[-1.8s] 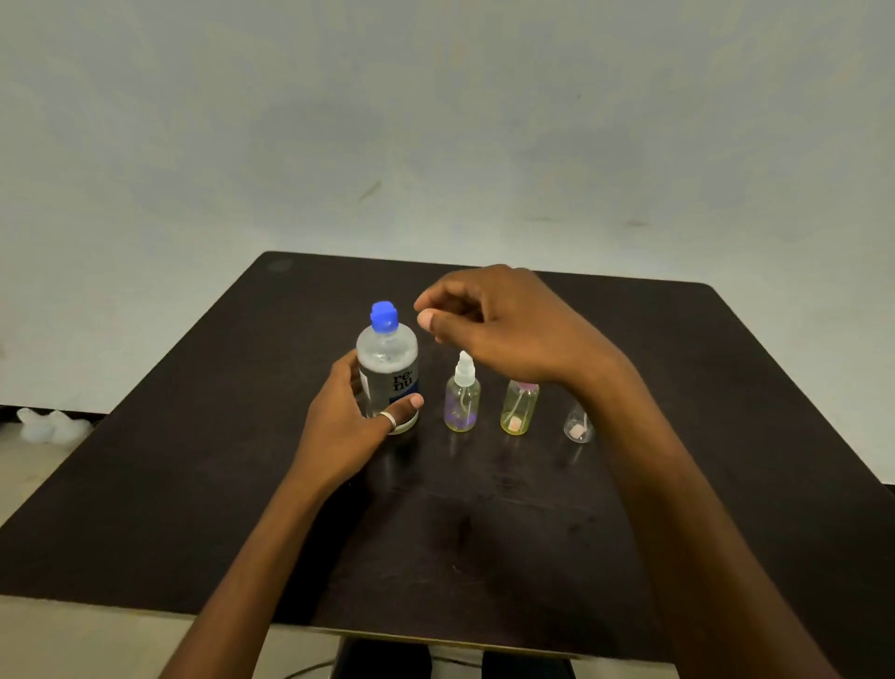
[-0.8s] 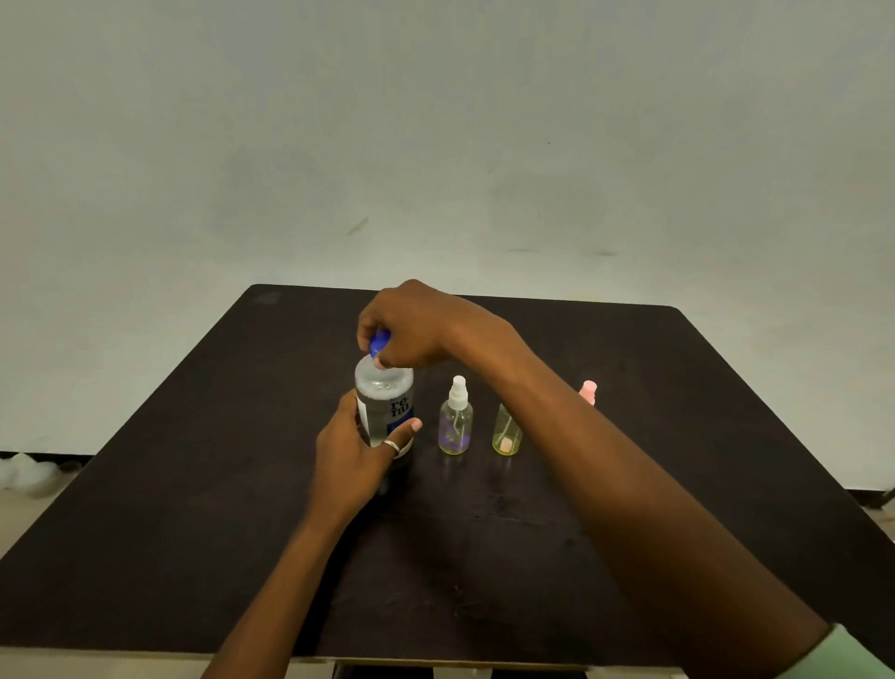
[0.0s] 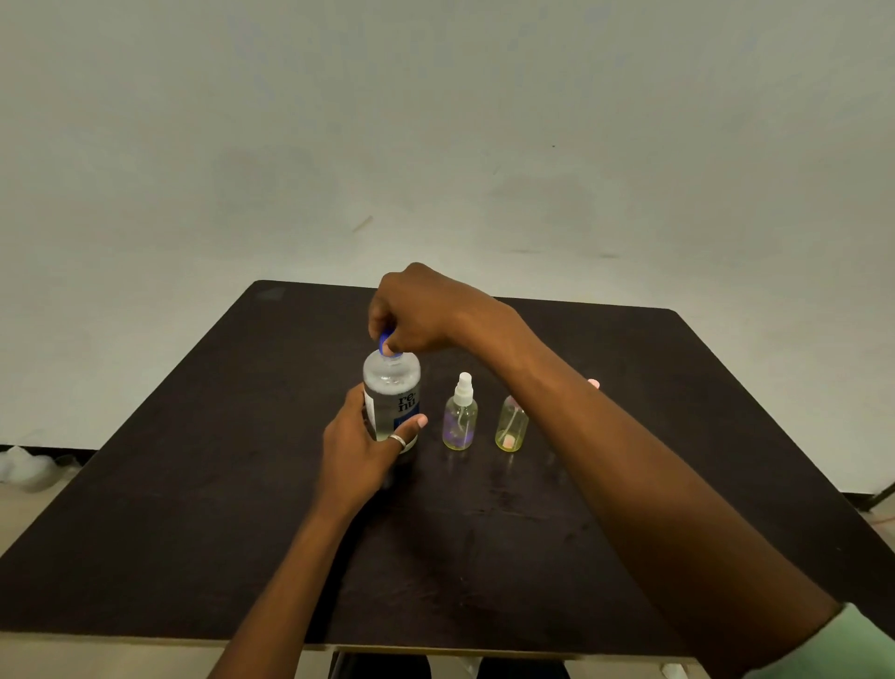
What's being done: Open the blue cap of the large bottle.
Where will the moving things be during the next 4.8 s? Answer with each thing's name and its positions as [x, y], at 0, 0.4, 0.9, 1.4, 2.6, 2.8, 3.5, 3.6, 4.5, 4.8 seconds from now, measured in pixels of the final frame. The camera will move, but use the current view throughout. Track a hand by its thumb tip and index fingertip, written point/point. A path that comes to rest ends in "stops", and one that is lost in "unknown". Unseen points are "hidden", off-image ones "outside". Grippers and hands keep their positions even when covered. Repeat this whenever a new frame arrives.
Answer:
right hand: [390, 345]/[379, 338] [363, 330]/[410, 325] [385, 348]/[369, 331] [376, 338]/[388, 331] [358, 330]/[407, 334] [367, 339]/[391, 332] [365, 341]/[400, 335] [374, 345]/[391, 338] [408, 342]/[398, 341] [408, 367]/[407, 367]

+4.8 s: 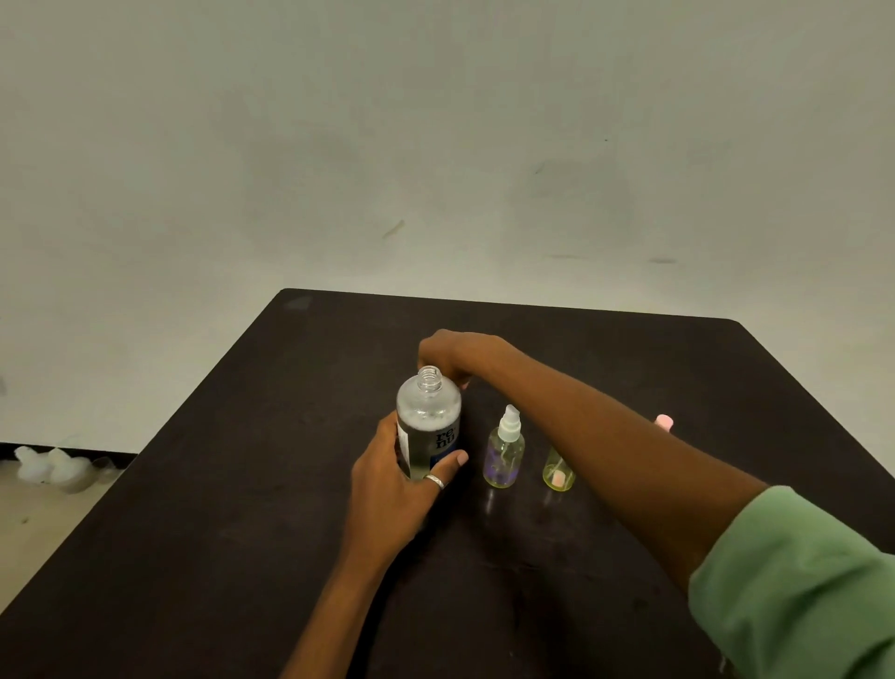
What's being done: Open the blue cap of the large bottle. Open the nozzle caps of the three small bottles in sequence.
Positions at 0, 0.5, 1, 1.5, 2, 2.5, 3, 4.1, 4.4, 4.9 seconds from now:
white spray nozzle: [510, 423] [510, 423] [510, 423] hidden hidden hidden [518, 434] [521, 437] [523, 435] [536, 338]
left hand: [462, 460]/[420, 410] [470, 467]/[399, 394] [556, 491]/[481, 422] [531, 465]/[512, 450] [530, 465]/[509, 459] [539, 469]/[516, 453] [541, 470]/[515, 451] [540, 472]/[516, 454] [540, 471]/[514, 457] [540, 470]/[508, 437]
right hand: [443, 387]/[442, 387] [478, 368]/[459, 354] [483, 391]/[519, 400] [483, 412]/[522, 405] [498, 419]/[520, 419] [497, 429]/[523, 422] [505, 439]/[509, 423] [502, 437]/[506, 420] [509, 431]/[516, 419] [544, 313]/[538, 312]

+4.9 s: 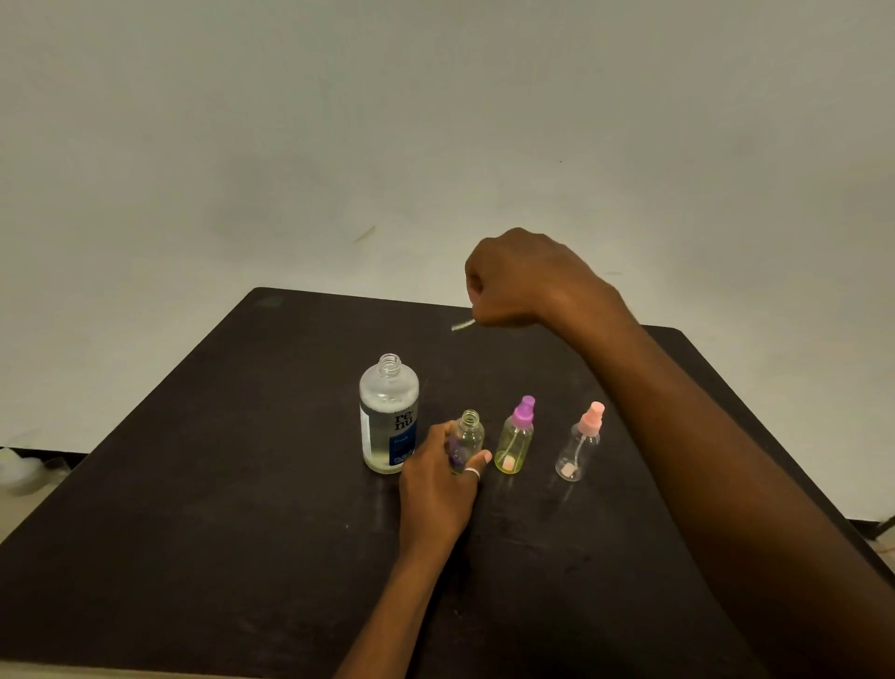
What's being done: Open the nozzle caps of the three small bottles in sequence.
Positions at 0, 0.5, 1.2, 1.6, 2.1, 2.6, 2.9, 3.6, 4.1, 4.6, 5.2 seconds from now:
white spray nozzle: [473, 319] [458, 392] [457, 397] [429, 402] stops
small yellowish bottle: [513, 445] [513, 445] [513, 445] [513, 445] [513, 445] [518, 450] [535, 463] stops
purple spray nozzle: [524, 410] [524, 410] [524, 410] [524, 410] [522, 420] [519, 412] [533, 429] hidden hidden [536, 431] [538, 432]
left hand: [490, 452]/[463, 423] [489, 453]/[464, 426] [492, 454]/[464, 417] [492, 461]/[444, 415] [538, 502]/[502, 454] [550, 481]/[506, 434] [561, 467]/[536, 426] [544, 469]/[540, 441] stops
right hand: [491, 307]/[487, 306] [452, 383]/[455, 376] [453, 378]/[462, 374] [476, 349]/[492, 350] [505, 416]/[509, 398] [524, 418]/[516, 419] [538, 425]/[526, 433] [511, 416]/[556, 425] [515, 420]/[543, 423] [528, 433]/[524, 420] [534, 438]/[523, 429]

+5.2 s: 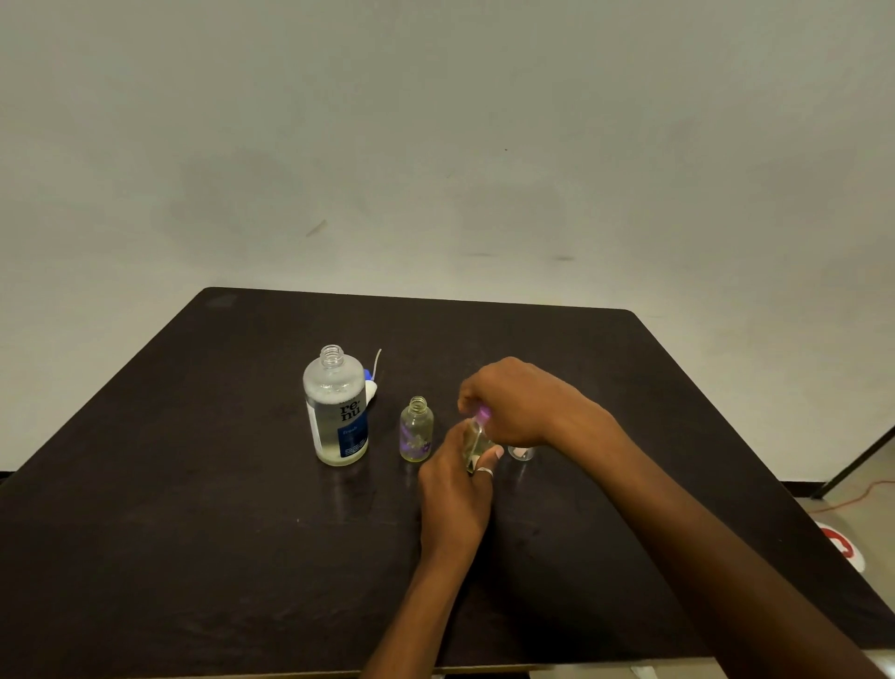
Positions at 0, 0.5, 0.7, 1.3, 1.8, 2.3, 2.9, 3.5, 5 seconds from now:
purple spray nozzle: [484, 414] [483, 412] [489, 399] [458, 311] [460, 394] stops
small clear bottle: [520, 452] [520, 452] [520, 452] [520, 452] [520, 452] [520, 452] [525, 436] [560, 447] [552, 443]
pink spray nozzle: [536, 394] [536, 394] [536, 394] [536, 394] [536, 394] [536, 394] [536, 397] [564, 412] [557, 412]
left hand: [495, 448]/[485, 422] [495, 448]/[485, 421] [495, 449]/[482, 420] [495, 449]/[476, 420] [494, 448]/[478, 417] [496, 448]/[477, 418] [510, 463]/[457, 413] [589, 464]/[533, 403] [562, 448]/[552, 412]
right hand: [479, 420]/[469, 412] [484, 416]/[478, 416] [496, 402]/[481, 410] [468, 316]/[472, 308] [445, 389]/[452, 385] [436, 374]/[457, 375] [530, 415]/[521, 396] [563, 417]/[542, 413] [544, 424]/[538, 410]

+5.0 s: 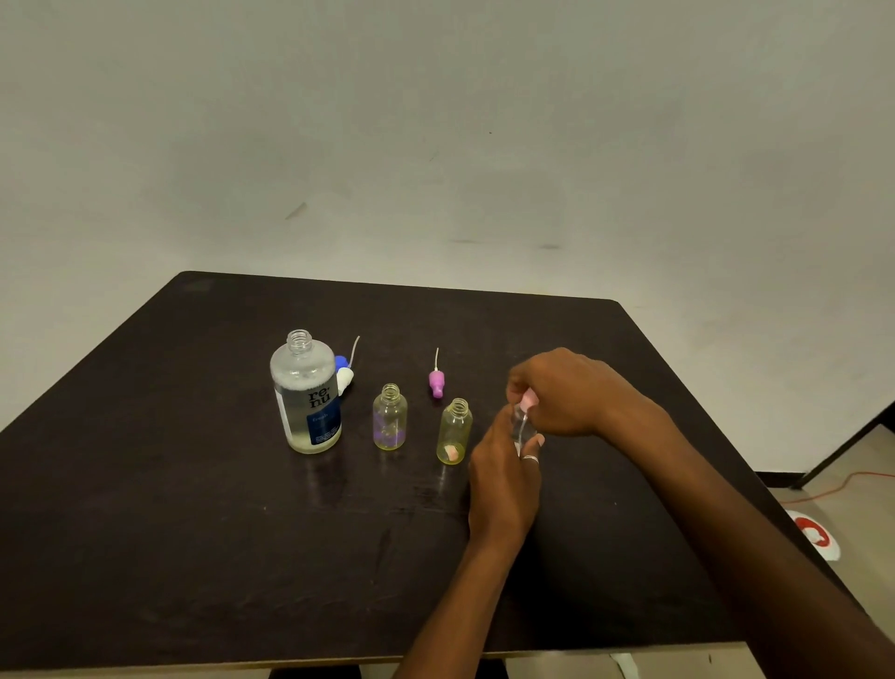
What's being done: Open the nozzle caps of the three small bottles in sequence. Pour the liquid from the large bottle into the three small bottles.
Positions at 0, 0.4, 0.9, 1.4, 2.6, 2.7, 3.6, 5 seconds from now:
large clear bottle with blue label: [306, 395] [306, 395] [306, 395] [306, 395] [306, 395] [306, 395] [306, 395] [401, 343]
pink spray nozzle: [529, 400] [526, 399] [539, 361] [523, 339] [496, 390] stops
left hand: [536, 437]/[527, 401] [536, 438]/[529, 402] [534, 437]/[520, 403] [533, 437]/[519, 403] [545, 440]/[509, 395] [546, 441]/[509, 395] [357, 471]/[340, 440] [387, 440]/[351, 387]
right hand: [517, 412]/[512, 399] [514, 407]/[525, 404] [537, 369]/[537, 373] [525, 341]/[523, 344] [483, 374]/[504, 378] [482, 374]/[505, 378] [337, 356]/[351, 357] [353, 356]/[420, 317]

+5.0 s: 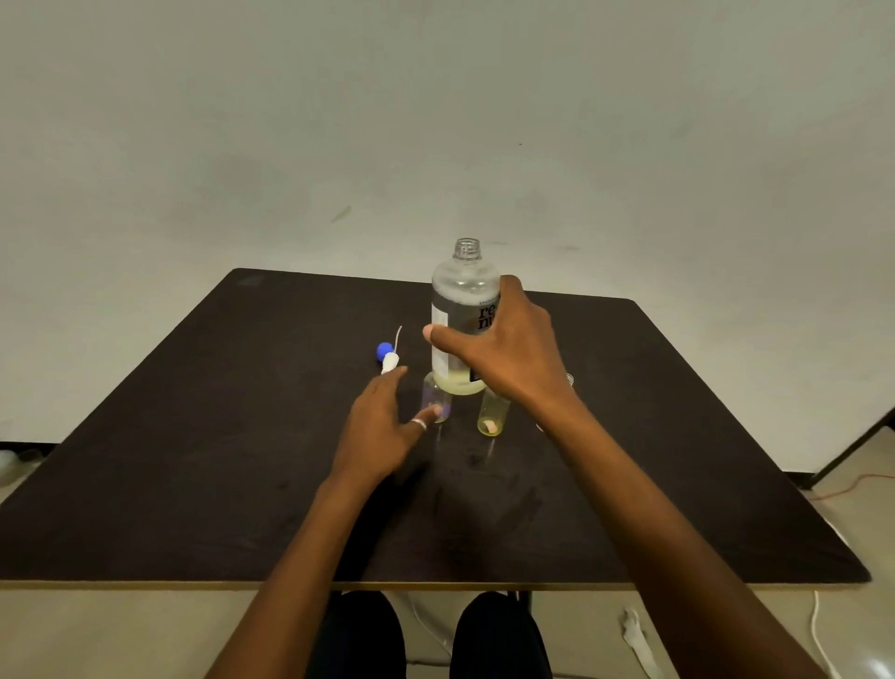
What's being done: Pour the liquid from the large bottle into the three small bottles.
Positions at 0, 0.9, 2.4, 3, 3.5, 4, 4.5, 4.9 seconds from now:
large clear bottle with blue label: [464, 319] [520, 392] [487, 429] [487, 427] [495, 423] stops
small bottle with purple label: [436, 400] [418, 424] [415, 435] [419, 425] [423, 429] stops
left hand: [441, 409]/[406, 365] [439, 434]/[410, 395] [433, 456]/[415, 406] [437, 452]/[417, 398] stops
right hand: [431, 326]/[480, 298] [492, 410]/[521, 354] [475, 459]/[484, 404] [480, 459]/[486, 394] [491, 457]/[492, 388] [499, 454]/[493, 389] stops

